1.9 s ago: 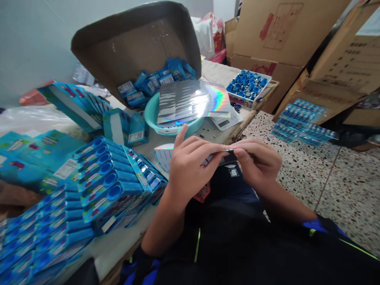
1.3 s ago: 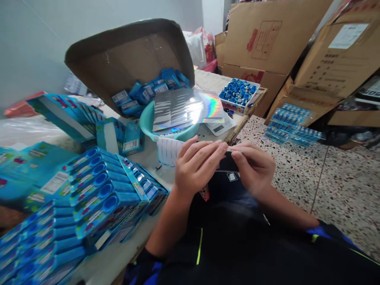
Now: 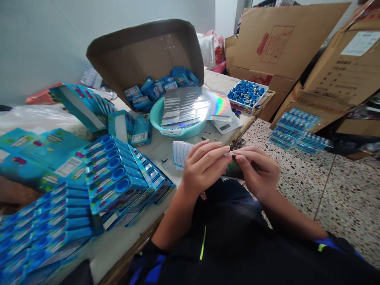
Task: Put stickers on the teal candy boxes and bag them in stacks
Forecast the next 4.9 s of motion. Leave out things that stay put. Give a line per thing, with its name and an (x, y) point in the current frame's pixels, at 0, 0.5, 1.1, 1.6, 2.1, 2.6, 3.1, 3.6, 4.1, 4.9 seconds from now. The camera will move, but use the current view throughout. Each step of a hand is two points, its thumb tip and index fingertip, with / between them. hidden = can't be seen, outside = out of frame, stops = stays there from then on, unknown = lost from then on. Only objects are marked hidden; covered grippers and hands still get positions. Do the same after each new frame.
holographic sticker sheet: (207, 161) (188, 156) (178, 172) (178, 172) (175, 161) (186, 159) (188, 157) (186, 157) (188, 157) (193, 164)
holographic sticker strip: hidden (164, 198) (105, 196) (126, 190) (125, 187) stops
holographic sticker strip: hidden hidden hidden hidden hidden hidden hidden hidden (205, 171) (116, 173)
left hand: (227, 161)/(234, 160) (156, 203)/(141, 213) (90, 198)/(69, 212) (113, 194)/(111, 202) (161, 188)/(156, 175) (208, 152)/(210, 150) (207, 157)/(213, 153) (209, 163)/(212, 161) (195, 175)/(195, 177) (89, 174)/(92, 182)
right hand: (236, 158)/(231, 156) (214, 143)/(212, 140) (114, 195)/(102, 181) (133, 182)/(131, 174) (190, 160)/(187, 148) (210, 156)/(209, 158) (213, 155)/(211, 158) (213, 156)/(211, 158) (212, 153)/(212, 141) (97, 198)/(91, 175)

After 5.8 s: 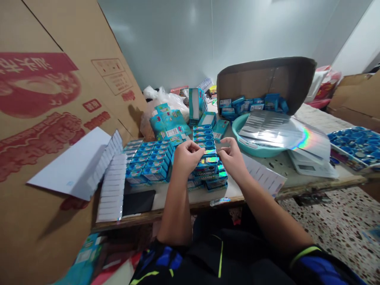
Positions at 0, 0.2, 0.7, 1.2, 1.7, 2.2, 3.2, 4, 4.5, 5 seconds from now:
holographic sticker sheet: (261, 174) (261, 174) (250, 168) (257, 159) (289, 191) (291, 176) (303, 173) (323, 184) (337, 191) (293, 186)
left hand: (204, 149)/(200, 150) (200, 147)/(197, 145) (266, 174)/(274, 167) (272, 178)/(280, 181) (279, 190)/(270, 183) unknown
right hand: (218, 152)/(220, 143) (218, 159)/(214, 145) (266, 177)/(274, 164) (287, 186)/(285, 183) (283, 198)/(295, 180) (307, 194)/(307, 194) (320, 187)/(336, 192) unknown

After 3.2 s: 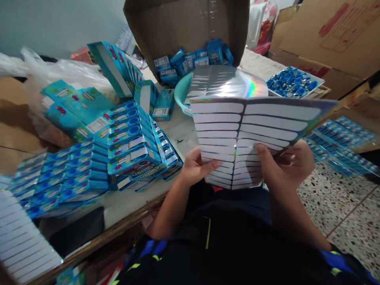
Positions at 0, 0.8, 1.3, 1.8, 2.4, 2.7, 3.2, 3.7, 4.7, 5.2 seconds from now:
holographic sticker sheet: (240, 139) (257, 143) (268, 146) (236, 152) (215, 196) (213, 201) (218, 142) (216, 150) (216, 150) (223, 147)
holographic sticker strip: hidden hidden hidden hidden hidden hidden (127, 188) (112, 135) (135, 135) (135, 135)

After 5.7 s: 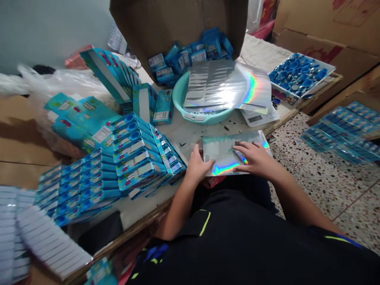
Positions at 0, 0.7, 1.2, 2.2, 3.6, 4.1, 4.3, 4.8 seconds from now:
holographic sticker sheet: (233, 154) (219, 160) (215, 167) (216, 146) (218, 148) (218, 148) (214, 144) (227, 155)
holographic sticker strip: hidden hidden hidden (162, 205) (137, 142) stops
left hand: (215, 161)/(201, 144) (214, 174)/(208, 151) (214, 172)/(205, 162) (161, 194)/(140, 204) (129, 141)/(116, 133) (101, 164)/(89, 162) (191, 184)/(196, 186) (214, 163)/(202, 147)
right hand: (234, 168)/(231, 149) (221, 184)/(215, 145) (220, 172)/(210, 162) (209, 141)/(211, 139) (141, 141)/(135, 116) (180, 147)/(175, 146) (208, 150)/(209, 132) (235, 166)/(231, 149)

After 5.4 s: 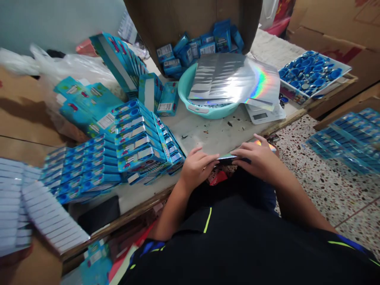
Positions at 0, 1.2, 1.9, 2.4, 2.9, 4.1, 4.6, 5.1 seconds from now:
holographic sticker sheet: (232, 158) (218, 150) (218, 150) (218, 150) (218, 150) (218, 150) (221, 145) (224, 150)
holographic sticker strip: hidden (137, 164) (114, 104) (103, 103) (133, 114) stops
left hand: (217, 162)/(219, 158) (129, 163)/(69, 162) (106, 109)/(96, 105) (103, 105)/(111, 102) (126, 111)/(125, 102) (137, 147)/(136, 134) (215, 151)/(212, 138) (215, 151)/(215, 144)
right hand: (235, 159)/(232, 157) (179, 142)/(165, 128) (134, 100)/(125, 95) (98, 95)/(107, 96) (139, 107)/(138, 97) (189, 137)/(177, 131) (225, 152)/(227, 140) (230, 147)/(231, 149)

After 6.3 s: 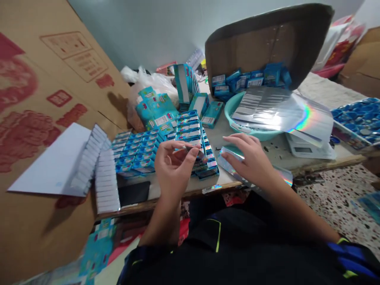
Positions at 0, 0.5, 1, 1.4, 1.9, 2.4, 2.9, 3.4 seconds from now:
holographic sticker sheet: (252, 169) (236, 171) stops
holographic sticker strip: (199, 153) (201, 151) (193, 109) (192, 110) (192, 113) (191, 105) (186, 103) (186, 104)
left hand: (198, 150)/(184, 150) (191, 147)/(187, 149) (186, 111)/(185, 107) (187, 112)/(186, 111) (190, 115)/(185, 111) (185, 103)/(186, 113) (179, 96)/(186, 111) (183, 104)/(182, 105)
right hand: (223, 154)/(220, 142) (213, 148)/(212, 152) (205, 110)/(199, 107) (195, 108)/(197, 109) (198, 110)/(197, 109) (196, 105)/(196, 106) (191, 93)/(189, 91) (190, 98)/(188, 95)

